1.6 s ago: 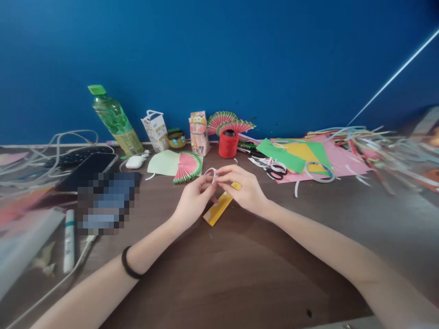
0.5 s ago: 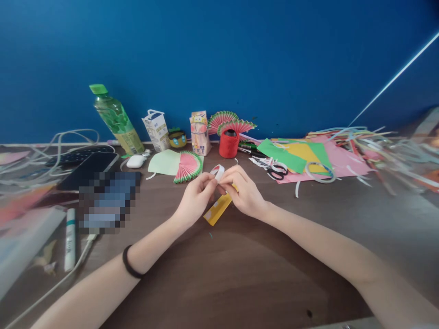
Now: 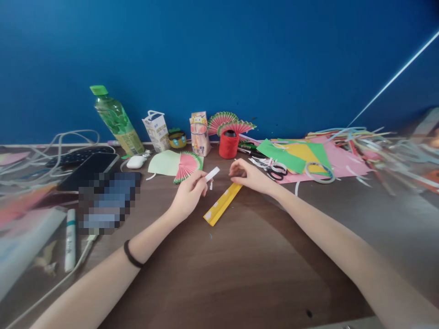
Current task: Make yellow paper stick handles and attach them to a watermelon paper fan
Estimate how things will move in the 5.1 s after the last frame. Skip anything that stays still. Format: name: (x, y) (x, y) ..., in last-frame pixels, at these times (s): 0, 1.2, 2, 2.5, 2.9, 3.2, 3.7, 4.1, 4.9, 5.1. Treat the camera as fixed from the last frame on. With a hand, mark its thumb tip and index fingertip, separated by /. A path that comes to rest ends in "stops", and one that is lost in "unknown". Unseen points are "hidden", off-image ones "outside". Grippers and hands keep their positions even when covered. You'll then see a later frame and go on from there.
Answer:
folded yellow paper strip: (222, 204) (214, 210) (213, 212) (212, 213) (212, 212) (211, 212) (211, 212) (212, 213) (211, 211) (210, 209)
left hand: (205, 180)/(211, 185) (219, 192)/(220, 196) (217, 192)/(223, 185) (218, 191)/(223, 184) (217, 191)/(223, 184) (217, 191)/(223, 184) (218, 191)/(224, 184) (219, 190)/(224, 184) (215, 189)/(221, 181) (214, 188)/(221, 180)
right hand: (232, 180)/(232, 171) (227, 177)/(227, 175) (225, 181)/(224, 183) (227, 181)/(225, 183) (227, 180)/(225, 184) (226, 180)/(226, 183) (226, 181)/(225, 184) (226, 181)/(225, 184) (224, 179)/(219, 169) (224, 177)/(221, 172)

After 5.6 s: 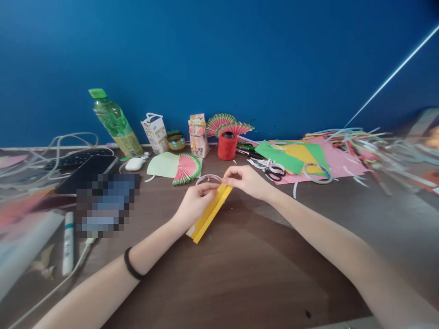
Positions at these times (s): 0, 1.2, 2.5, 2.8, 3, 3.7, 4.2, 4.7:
folded yellow paper strip: (210, 212) (206, 218) (204, 220) (204, 220) (203, 221) (203, 221) (205, 218) (206, 218)
thin white tape roll: (209, 182) (209, 181) (243, 170) stops
left hand: (217, 192)/(223, 188) (219, 195)/(220, 199) (215, 194)/(219, 194) stops
right hand: (222, 181)/(225, 185) (225, 179)/(221, 182) (222, 188)/(220, 193) (220, 190)/(219, 194) (220, 191)/(220, 196) (222, 191)/(220, 196) (243, 164)/(240, 167) (256, 156)/(252, 156)

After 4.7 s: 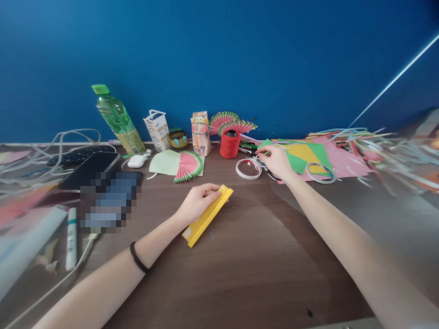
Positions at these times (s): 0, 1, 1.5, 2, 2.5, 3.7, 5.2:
folded yellow paper strip: (209, 216) (208, 217) (206, 215) (205, 212) (206, 213) (211, 208) (216, 198)
right hand: (259, 155)/(254, 154) (228, 190)/(223, 189) (229, 191)/(223, 191) (231, 184)/(221, 188) (230, 183)/(220, 187) (228, 171)/(223, 180) (221, 183)/(222, 188)

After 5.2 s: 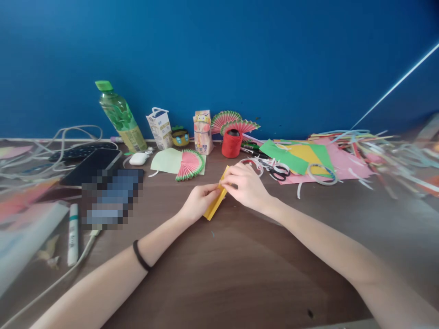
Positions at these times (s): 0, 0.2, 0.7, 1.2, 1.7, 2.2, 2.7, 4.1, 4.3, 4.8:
folded yellow paper strip: (217, 196) (218, 197) (218, 196) (219, 199) (219, 199) (219, 197) (219, 198) (226, 186) stops
right hand: (223, 182)/(224, 187) (224, 182)/(224, 188) (226, 181)/(223, 186) (224, 184)/(224, 188) (225, 183)/(223, 188) (226, 181)/(224, 186) (225, 182)/(226, 186) (257, 153)/(250, 157) (260, 155)/(251, 157) (263, 158)/(251, 156)

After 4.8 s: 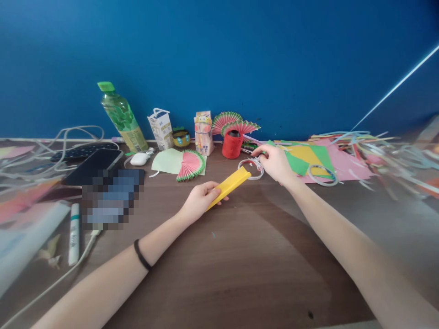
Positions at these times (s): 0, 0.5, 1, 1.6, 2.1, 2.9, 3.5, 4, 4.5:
right hand: (263, 158)/(251, 157) (250, 161)/(245, 158) (240, 167)/(230, 168) (238, 178)/(228, 183) (237, 181)/(230, 188) (240, 167)/(235, 166) (224, 184)/(223, 189) (224, 185)/(224, 191) (236, 170)/(234, 175)

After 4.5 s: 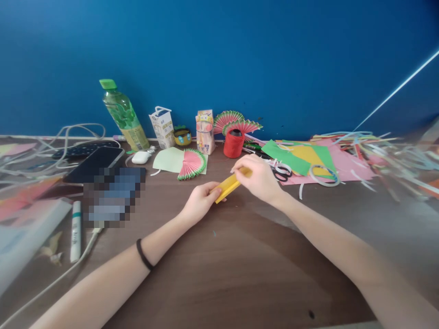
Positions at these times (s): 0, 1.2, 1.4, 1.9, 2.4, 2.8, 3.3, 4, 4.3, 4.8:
folded yellow paper strip: (232, 183) (233, 193) (233, 194) (233, 196) (236, 192) (239, 197) (246, 200) (254, 210) stops
left hand: (223, 189)/(228, 191) (227, 193)/(227, 197) (226, 193)/(226, 198) (227, 194)/(226, 200) (224, 190)/(223, 195) (226, 192)/(225, 198) (221, 190)/(219, 189) (222, 192)/(223, 195) stops
right hand: (238, 169)/(236, 174) (234, 187)/(230, 191) (234, 188)/(230, 192) (233, 190)/(230, 193) (233, 186)/(232, 190) (228, 191)/(229, 193) (232, 188)/(229, 192) (231, 190)/(229, 196) stops

